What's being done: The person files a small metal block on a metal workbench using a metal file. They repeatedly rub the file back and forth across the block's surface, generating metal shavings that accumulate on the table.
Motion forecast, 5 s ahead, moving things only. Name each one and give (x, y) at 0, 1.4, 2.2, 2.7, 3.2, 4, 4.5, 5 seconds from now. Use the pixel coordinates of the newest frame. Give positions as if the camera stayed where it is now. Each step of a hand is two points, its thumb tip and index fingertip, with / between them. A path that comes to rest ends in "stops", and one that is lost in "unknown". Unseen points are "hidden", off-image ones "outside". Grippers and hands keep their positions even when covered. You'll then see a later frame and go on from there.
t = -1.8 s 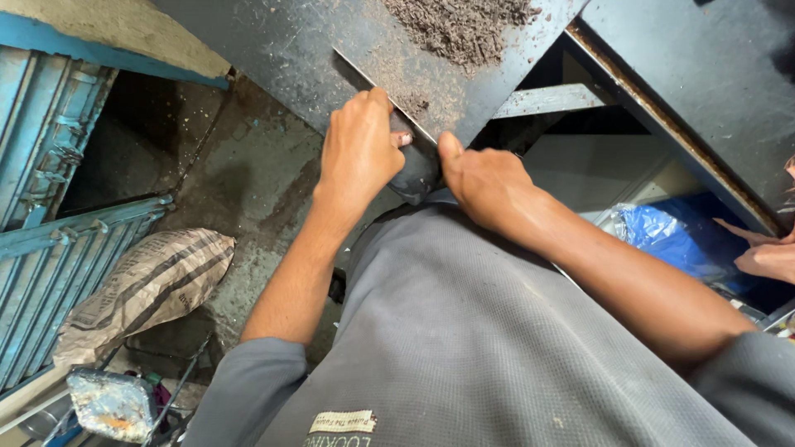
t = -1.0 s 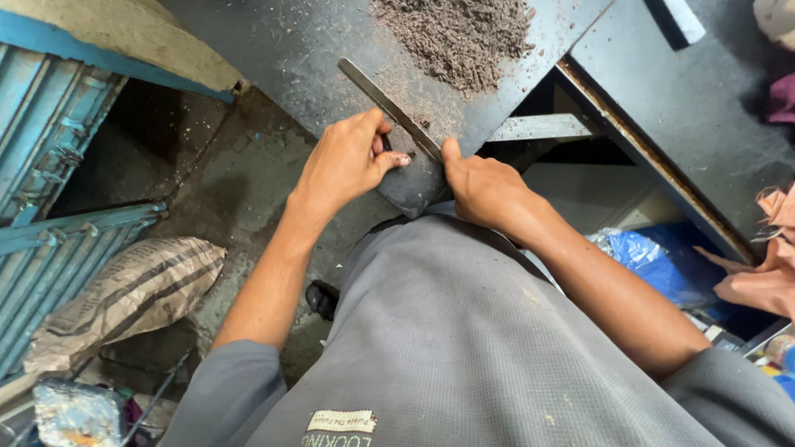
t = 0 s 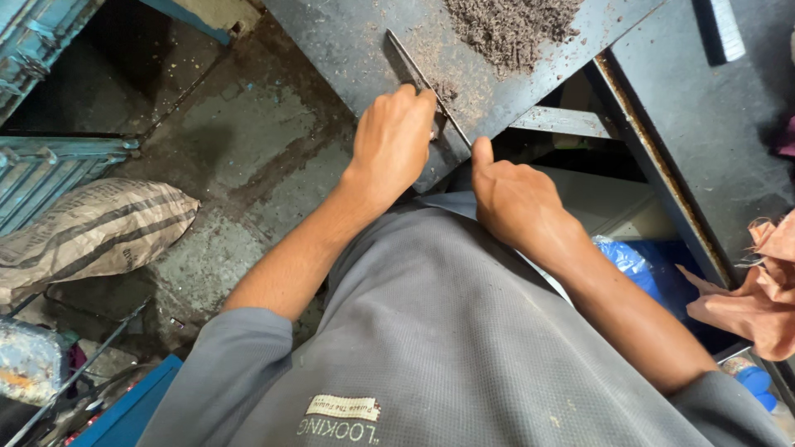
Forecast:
small dark brown block: (435, 127) (447, 129) (446, 122) (437, 127) (359, 127) (380, 122) (418, 126) (426, 126)
left hand: (413, 121)/(418, 113) (433, 125)/(427, 123) (444, 144)/(428, 96) (448, 129)/(425, 111) (380, 127)/(354, 117) (383, 129)/(392, 86) (418, 132)/(416, 108) (424, 132)/(418, 111)
right hand: (494, 190)/(493, 167) (481, 176)/(477, 144) (482, 178)/(483, 145) (488, 173)/(487, 142) (471, 161)/(493, 150) (472, 167)/(492, 162) (501, 197)/(501, 172) (496, 192)/(496, 173)

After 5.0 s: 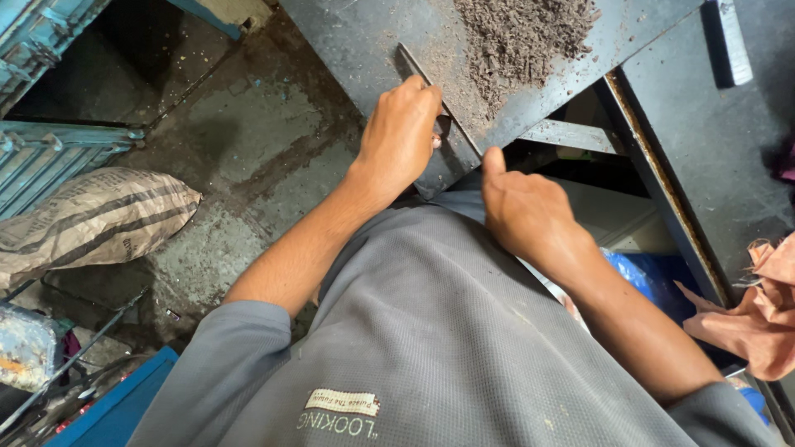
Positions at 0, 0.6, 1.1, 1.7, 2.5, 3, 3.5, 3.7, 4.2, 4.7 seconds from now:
long flat metal blade (file or knife): (445, 107) (439, 96) (539, 36) (563, 19) (475, 101) (473, 115) (471, 108) (473, 111) (467, 121) (458, 119)
small dark brown block: (441, 125) (434, 131) (427, 136) (427, 136) (427, 136) (448, 145) (458, 145) (460, 145) (468, 147) (475, 147)
left hand: (435, 132)/(430, 112) (434, 120)/(427, 108) (351, 126)/(305, 90) (314, 169)/(288, 148) (418, 170)/(404, 125) (442, 152)/(449, 117) (445, 153)/(447, 124) (446, 153)/(451, 121) (442, 144)/(457, 133) (447, 142)/(451, 141)
right hand: (503, 197)/(504, 178) (503, 174)/(503, 156) (585, 115)/(602, 135) (578, 98)/(600, 120) (511, 172)/(534, 148) (503, 186)/(524, 168) (502, 182)/(524, 173) (505, 184)/(525, 177) (521, 209)/(521, 192) (508, 202)/(511, 191)

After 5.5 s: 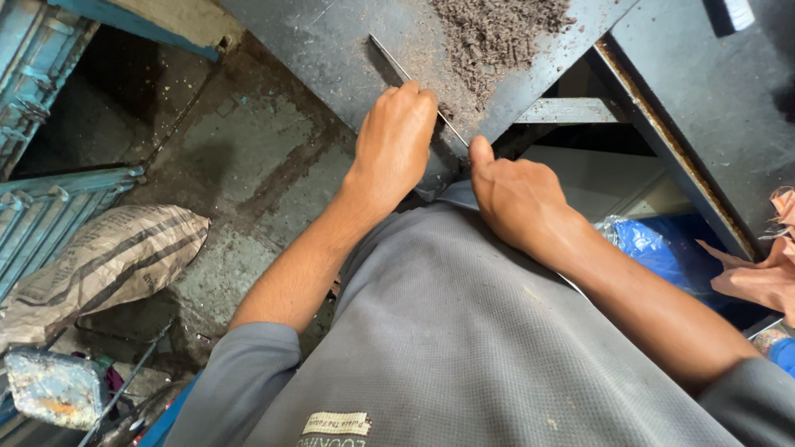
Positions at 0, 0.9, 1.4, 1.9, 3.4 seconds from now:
long flat metal blade (file or knife): (424, 96) (423, 102) (441, 87) (434, 89) (425, 80)
right hand: (489, 174)/(491, 162) (490, 177)/(489, 159) (518, 172)/(518, 142) (509, 167)/(507, 145) (487, 169)/(487, 151)

